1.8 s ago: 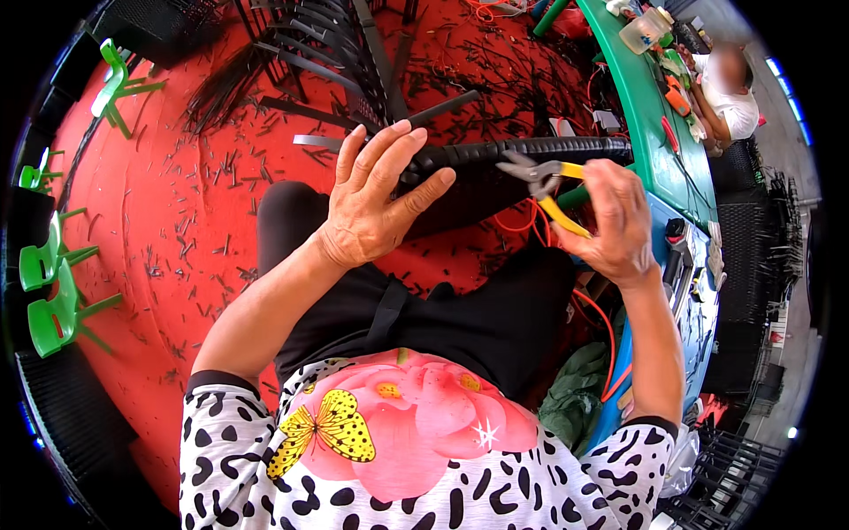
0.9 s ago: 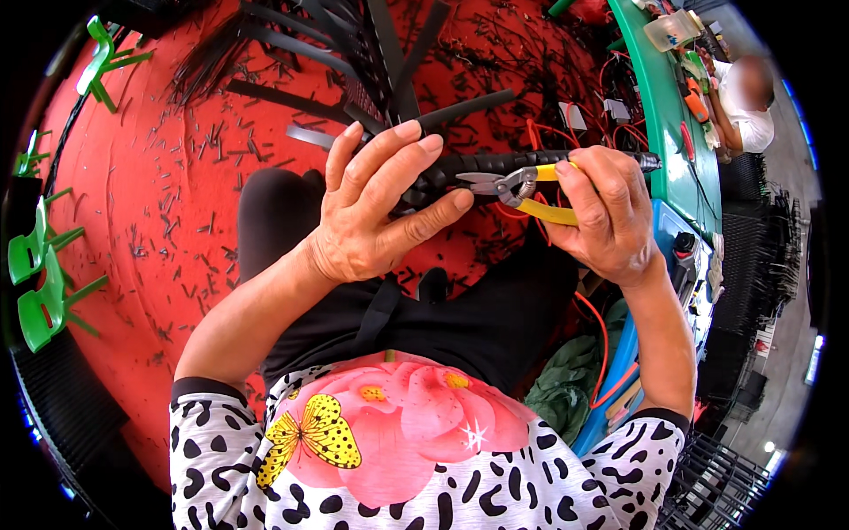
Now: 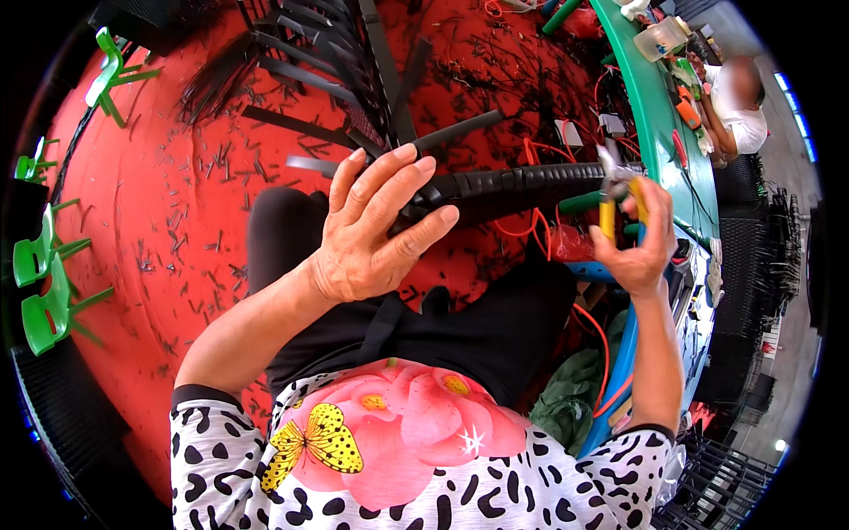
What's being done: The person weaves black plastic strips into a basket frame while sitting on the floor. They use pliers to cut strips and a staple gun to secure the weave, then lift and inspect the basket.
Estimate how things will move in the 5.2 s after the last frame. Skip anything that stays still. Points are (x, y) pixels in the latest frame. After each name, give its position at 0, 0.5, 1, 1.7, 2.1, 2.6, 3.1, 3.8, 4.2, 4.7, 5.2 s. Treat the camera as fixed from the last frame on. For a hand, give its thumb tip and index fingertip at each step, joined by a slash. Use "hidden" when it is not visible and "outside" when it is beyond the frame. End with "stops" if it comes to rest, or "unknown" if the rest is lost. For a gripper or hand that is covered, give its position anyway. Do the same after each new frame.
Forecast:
yellow-handled cutting pliers: (618, 189) (659, 333) (664, 396) (664, 396) (664, 396) (664, 396) (664, 396) (664, 396) (664, 396) hidden hidden
black woven basket frame: (431, 188) (432, 196) (444, 191) (445, 184) (443, 187) (444, 184) (436, 187) (435, 200) (446, 186) (437, 182) (437, 169)
left hand: (418, 228)/(447, 209) (429, 373)/(445, 366) (431, 346)/(444, 342) (427, 208)/(441, 167) (420, 201)/(432, 172) (428, 188)/(439, 169) (430, 186)/(441, 173) (436, 198)/(438, 162) (442, 203)/(433, 183) (458, 199)/(433, 183) (449, 196)/(428, 184)
right hand: (597, 222)/(639, 175) (676, 355)/(693, 368) (476, 249)/(491, 193) (489, 211)/(500, 194) (466, 196)/(483, 168) (471, 195)/(489, 166) (471, 194)/(486, 170) (444, 193)/(452, 183) (463, 140)/(485, 168) (469, 135)/(491, 166) (419, 120)/(449, 123)

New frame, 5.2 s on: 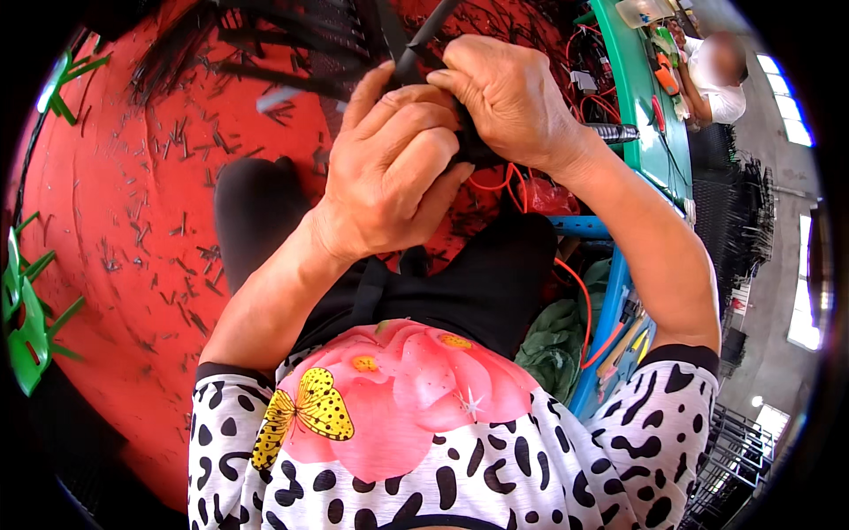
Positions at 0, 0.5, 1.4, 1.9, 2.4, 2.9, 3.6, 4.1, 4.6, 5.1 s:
black woven basket frame: (444, 132) (459, 129) (459, 142) (462, 144) (447, 143) (448, 140) (446, 147) (452, 150) stops
left hand: (461, 163)/(445, 151) (441, 157)/(456, 143) (426, 160)/(458, 140) (428, 160)/(459, 137) (427, 162)/(445, 142) (433, 152)/(447, 136) (415, 164)/(444, 140) (405, 173)/(451, 137) (417, 172)/(456, 134) (420, 173)/(454, 136)
right hand: (428, 79)/(460, 83) (419, 82)/(455, 77) (400, 86)/(443, 107) (408, 82)/(453, 103) (393, 92)/(425, 103) (446, 57)/(434, 35) (434, 114)/(435, 108) (445, 114)/(446, 104) (441, 119)/(420, 114) (435, 141)/(411, 142)

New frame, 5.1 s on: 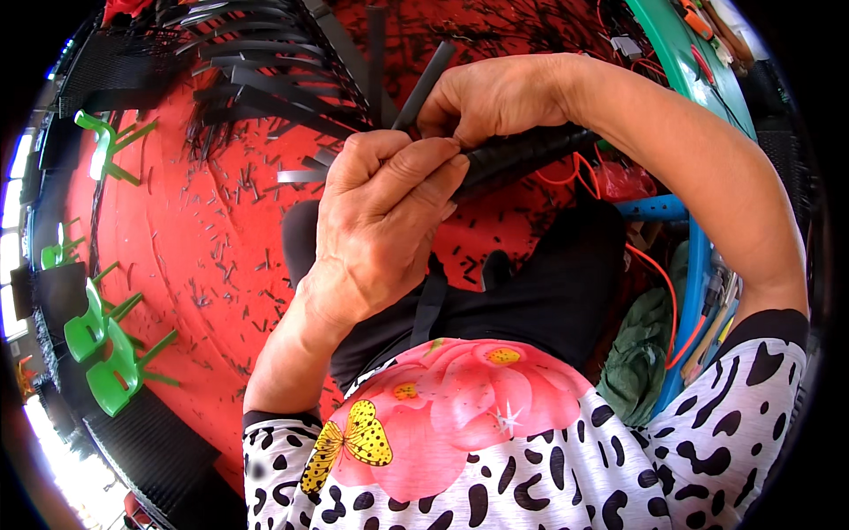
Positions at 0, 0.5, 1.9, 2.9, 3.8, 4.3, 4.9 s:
black woven basket frame: (475, 167) (466, 170) (472, 171) (454, 171) (454, 182) (488, 168) (499, 187)
left hand: (439, 203)/(458, 160) (435, 208)/(449, 165) (443, 196)/(443, 183) (445, 179)/(441, 169) (453, 172)/(444, 155) (451, 226)/(458, 206) (473, 191)/(491, 132)
right hand: (456, 162)/(435, 167) (456, 170)/(427, 174) (463, 162)/(443, 176) (480, 185)/(481, 160) (483, 176)/(480, 165) (474, 145)/(482, 130) (457, 134)/(455, 120)

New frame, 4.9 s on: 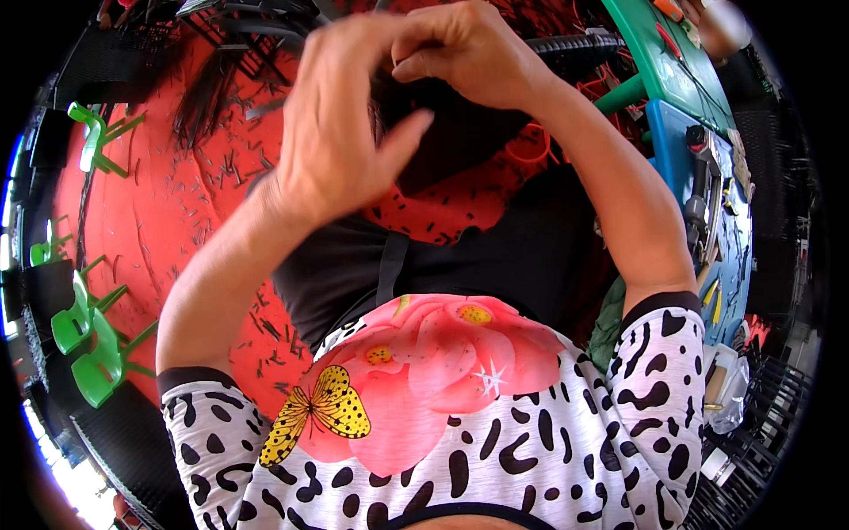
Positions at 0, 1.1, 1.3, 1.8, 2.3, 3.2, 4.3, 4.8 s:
grey pneumatic staple gun: (699, 175) (699, 175) (699, 175) (699, 175) (699, 175) (707, 172) (469, 186) (458, 190)
black woven basket frame: (444, 113) (441, 107) (448, 108) (448, 113) (457, 102) (453, 97) (408, 99) (398, 105)
left hand: (415, 104)/(414, 38) (398, 89)/(386, 83) (388, 90)/(392, 96) (390, 86)/(383, 90) (379, 87)/(378, 81) (406, 65)/(399, 65) (384, 67)/(371, 61) (394, 68)/(372, 70)
right hand: (404, 68)/(403, 59) (413, 26)/(414, 30) (413, 17)/(417, 21) (415, 16)/(417, 21) (522, 38)/(529, 37) (697, 189)/(710, 177) (490, 238)/(496, 177) (480, 242)/(490, 176)

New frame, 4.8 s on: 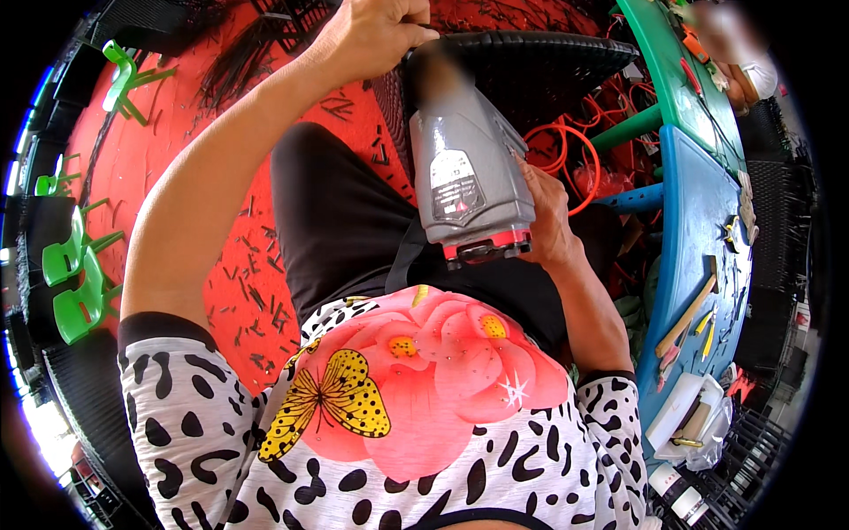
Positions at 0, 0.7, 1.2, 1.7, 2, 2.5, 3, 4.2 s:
yellow-handled cutting pliers: (707, 327) (707, 327) (707, 327) (707, 327) (707, 327) (707, 327) (699, 327) (483, 46)
grey pneumatic staple gun: (467, 166) (493, 160) (495, 164) (610, 131) (730, 155) (717, 174) (706, 185) (706, 185)
black woven basket frame: (424, 73) (426, 74) (418, 81) (448, 84) (478, 78) (490, 79) (465, 70) (430, 72)
left hand: (426, 40)/(406, 38) (431, 33)/(412, 35) (440, 31)/(420, 34) (432, 35)/(412, 37) (422, 52)/(411, 34) (393, 59)/(392, 50) (400, 68)/(400, 42) (404, 116)/(451, 75)
right hand: (481, 213)/(500, 141) (452, 233)/(464, 201) (440, 258)/(458, 208) (580, 169)/(573, 157) (730, 115)/(736, 111) (694, 179)/(711, 180) (697, 321)/(700, 334) (550, 87)/(540, 35)

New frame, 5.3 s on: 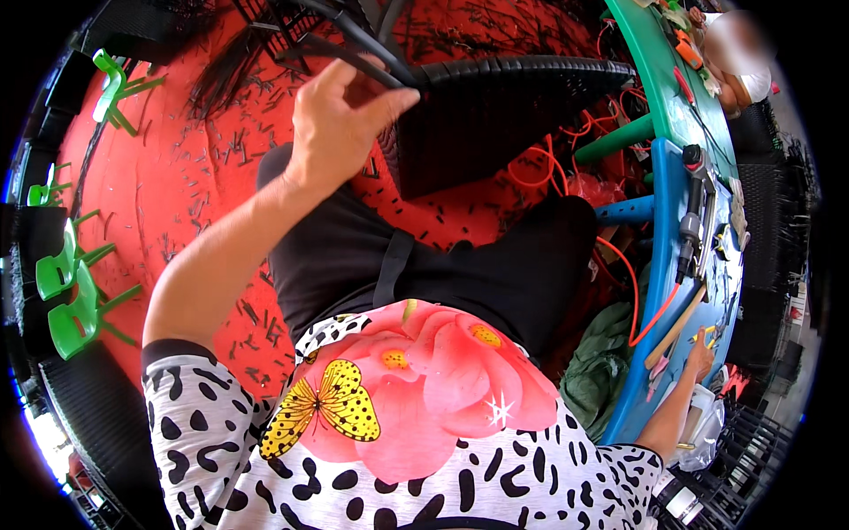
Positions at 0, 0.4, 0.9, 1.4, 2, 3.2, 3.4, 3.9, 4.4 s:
black woven basket frame: (444, 106) (448, 107) (451, 108) (437, 110) (423, 110) (413, 93) (410, 86) (412, 84) (430, 103)
short black plastic strip: hidden hidden hidden (451, 66) (460, 63) (496, 67) (502, 64) (501, 61) hidden
left hand: (409, 96)/(388, 80) (396, 81)/(385, 71) (411, 57)/(399, 58) (417, 46)/(412, 52) (391, 33)/(378, 51) (425, 110)/(400, 108) (425, 106)/(396, 103) (421, 114)/(397, 109) (397, 108)/(380, 105)
right hand: (702, 325)/(704, 351) (693, 327)/(701, 348) (707, 297)/(720, 294) (475, 85)/(475, 59) (435, 80)/(452, 80) (457, 89)/(460, 81) (462, 90)/(464, 80) (463, 92)/(463, 79) (509, 156)/(519, 143)

